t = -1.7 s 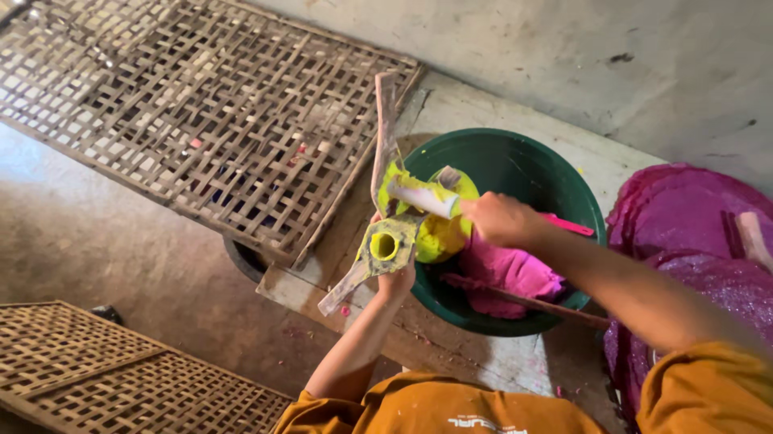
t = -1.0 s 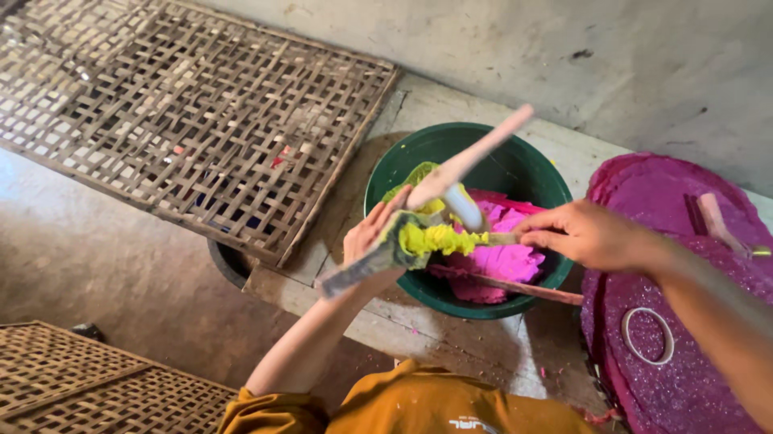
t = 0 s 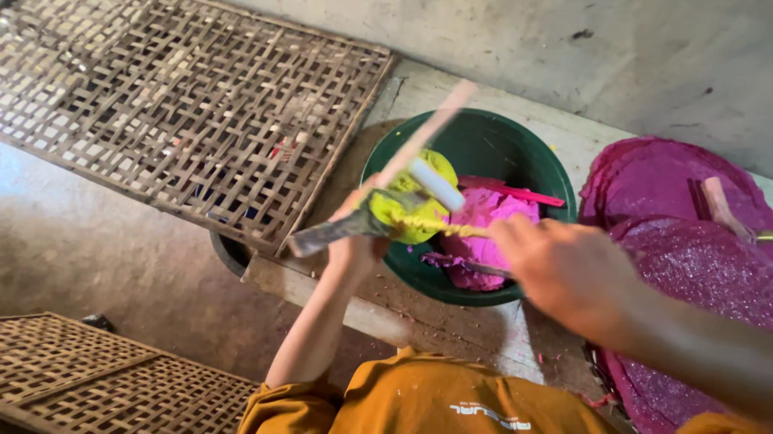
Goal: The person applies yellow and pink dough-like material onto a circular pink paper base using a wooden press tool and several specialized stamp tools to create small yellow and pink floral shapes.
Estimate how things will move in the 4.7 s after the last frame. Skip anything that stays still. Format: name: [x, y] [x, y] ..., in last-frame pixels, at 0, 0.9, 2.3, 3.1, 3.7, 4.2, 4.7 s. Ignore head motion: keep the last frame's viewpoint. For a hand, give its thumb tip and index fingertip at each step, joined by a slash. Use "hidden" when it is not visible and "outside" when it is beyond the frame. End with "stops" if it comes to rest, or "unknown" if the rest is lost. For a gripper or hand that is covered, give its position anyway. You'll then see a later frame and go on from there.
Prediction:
wooden press handle with brass barrel: [372, 217] [462, 256] outside [713, 336] [705, 340] outside outside
wooden press handle with white plunger: [405, 163] [543, 205] outside [743, 319] [744, 326] outside outside
wooden spatula for yellow dough: [465, 230] [429, 219] stops
thin white ring mold: [646, 332] [646, 332] [646, 332] [646, 332] [646, 332] [652, 337] [657, 280]
glossy round magenta mat: [694, 316] [694, 316] [694, 316] [694, 316] [694, 316] [694, 316] [678, 357]
left hand: [410, 219]/[394, 183] [474, 293]/[490, 271] [765, 293]/outside [638, 234]/[653, 238] [646, 241]/[669, 247] [680, 377]/[682, 298] [615, 262]/[609, 238]
right hand: [522, 258]/[498, 236] [589, 223]/[546, 166] outside outside/[769, 394] outside/[765, 406] outside outside

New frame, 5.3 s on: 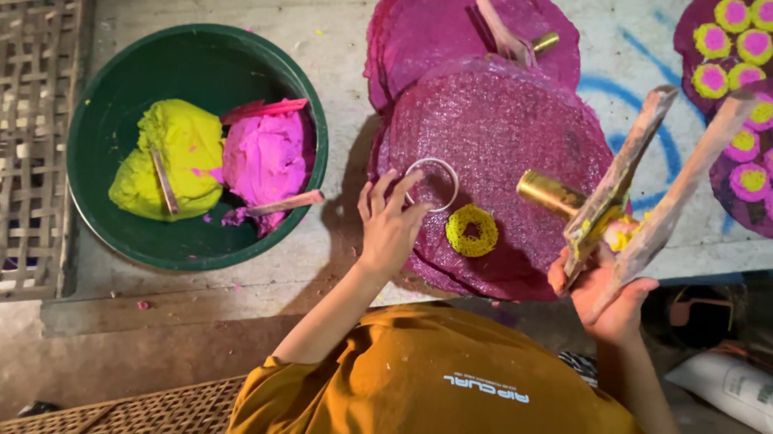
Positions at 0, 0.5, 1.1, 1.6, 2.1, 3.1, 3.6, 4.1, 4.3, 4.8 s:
wooden press handle with brass barrel: [594, 217] [464, 231] [434, 203] [434, 186] [518, 178] [488, 291] [397, 428] [125, 340] [63, 315] [85, 204]
wooden press handle with white plunger: [652, 229] [500, 206] [454, 172] [450, 160] [558, 166] [540, 303] outside [234, 366] [146, 234] [41, 125]
wooden spatula for yellow dough: [164, 180] [164, 180] [164, 180] [164, 180] [164, 180] [164, 180] [164, 180] [164, 180] [164, 180] [188, 153]
thin white ring mold: [431, 184] [430, 192] [428, 203] [428, 203] [428, 206] [448, 138] stops
left hand: [423, 214]/[429, 206] [379, 131]/[441, 110] [333, 125]/[362, 138] [333, 101]/[358, 122] [446, 200]/[410, 149] [517, 314]/[525, 272] [367, 430]/[382, 394] [157, 364]/[177, 332] [40, 349]/[118, 302] [119, 195]/[110, 185]
right hand: [661, 289]/[598, 231] [545, 218]/[509, 254] [486, 180]/[506, 218] [477, 174]/[492, 195] [607, 194]/[575, 228] [578, 349]/[599, 286] outside [257, 378]/[270, 323] [166, 161]/[132, 170] [196, 166]/[193, 143]

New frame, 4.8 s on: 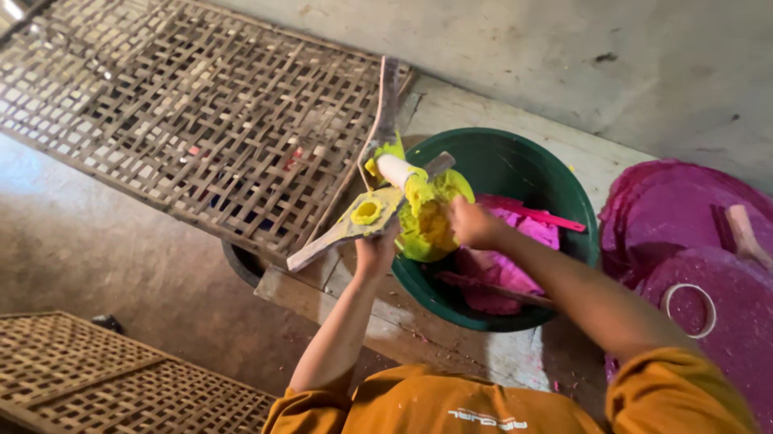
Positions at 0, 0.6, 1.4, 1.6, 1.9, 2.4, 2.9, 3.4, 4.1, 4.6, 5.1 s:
wooden press handle with brass barrel: [367, 213] [371, 220] [383, 218] [405, 213] [409, 214] [387, 230] [410, 253] [417, 242] [413, 245] [374, 208] [384, 188]
wooden press handle with white plunger: [384, 151] [379, 157] [401, 156] [418, 155] [420, 154] [419, 163] [460, 213] [477, 190] [460, 197] [399, 134] [402, 130]
wooden spatula for yellow dough: [447, 211] [439, 221] [530, 257] [513, 256] [518, 244] [468, 225] [465, 262] [464, 243] [455, 257] [439, 242] [444, 235]
left hand: [395, 219]/[392, 209] [397, 221]/[391, 212] [409, 219]/[401, 205] [427, 216]/[412, 189] [424, 209]/[405, 167] [415, 218]/[398, 177] [442, 268]/[436, 222] [461, 257]/[453, 207] [436, 243]/[435, 189] [400, 196]/[390, 173] [406, 199]/[397, 168]
right hand: [445, 222]/[448, 204] [458, 240]/[441, 227] [548, 284]/[547, 260] [530, 280]/[528, 255] [547, 272]/[529, 247] [503, 233]/[500, 229] [481, 281]/[478, 270] [486, 252]/[490, 245] [468, 264]/[470, 254] [454, 265]/[440, 233] [459, 251]/[449, 227]

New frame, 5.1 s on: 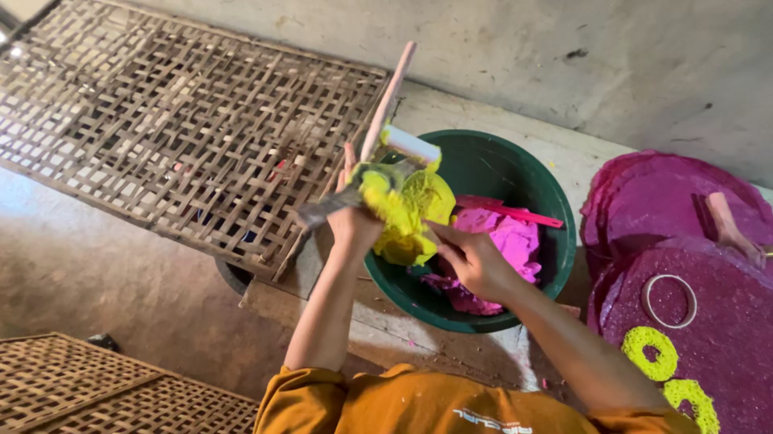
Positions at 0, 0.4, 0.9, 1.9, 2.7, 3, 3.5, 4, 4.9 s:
wooden press handle with brass barrel: [366, 189] [363, 210] [323, 201] [683, 403] outside outside [732, 404] [708, 344] [697, 341]
wooden press handle with white plunger: [380, 133] [401, 147] [335, 133] [762, 433] outside outside outside [746, 336] [735, 339]
wooden spatula for yellow dough: [425, 231] [481, 183] [441, 210] [407, 232] stops
thin white ring mold: [669, 301] [669, 301] [669, 301] [669, 301] [669, 301] [666, 332] [688, 341] stops
glossy round magenta mat: [698, 338] [698, 338] [698, 338] [698, 338] [713, 376] [743, 379] stops
left hand: [389, 199]/[378, 170] [372, 244]/[378, 216] [348, 228]/[343, 202] outside/[713, 429] [603, 336]/[580, 290] [620, 366]/[650, 349] [718, 280]/outside [652, 232]/[662, 248] [663, 238]/[672, 252]
right hand: [441, 247]/[430, 224] [501, 204]/[489, 168] [449, 221]/[438, 210] outside outside outside outside outside/[750, 423] [762, 377]/[752, 432]

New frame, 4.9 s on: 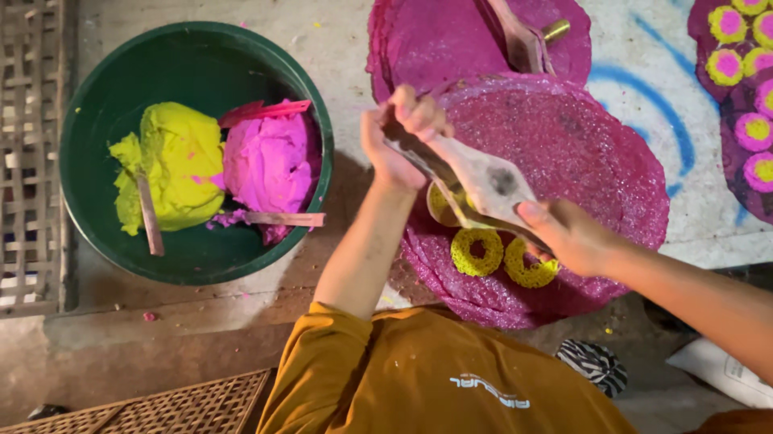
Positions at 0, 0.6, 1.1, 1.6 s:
wooden press handle with brass barrel: [461, 199] [632, 221] [617, 211] [495, 137]
wooden press handle with white plunger: [493, 181] [693, 239] [671, 221] [525, 108]
thin white ring mold: [452, 201] [460, 204] [477, 151] [476, 146]
left hand: [386, 103]/[400, 116] [463, 235]/[465, 162] [496, 172]/[485, 91] [403, 24]/[433, 52]
right hand: [530, 205]/[543, 252] [720, 291]/[614, 248] [696, 270]/[602, 243] [553, 131]/[564, 180]

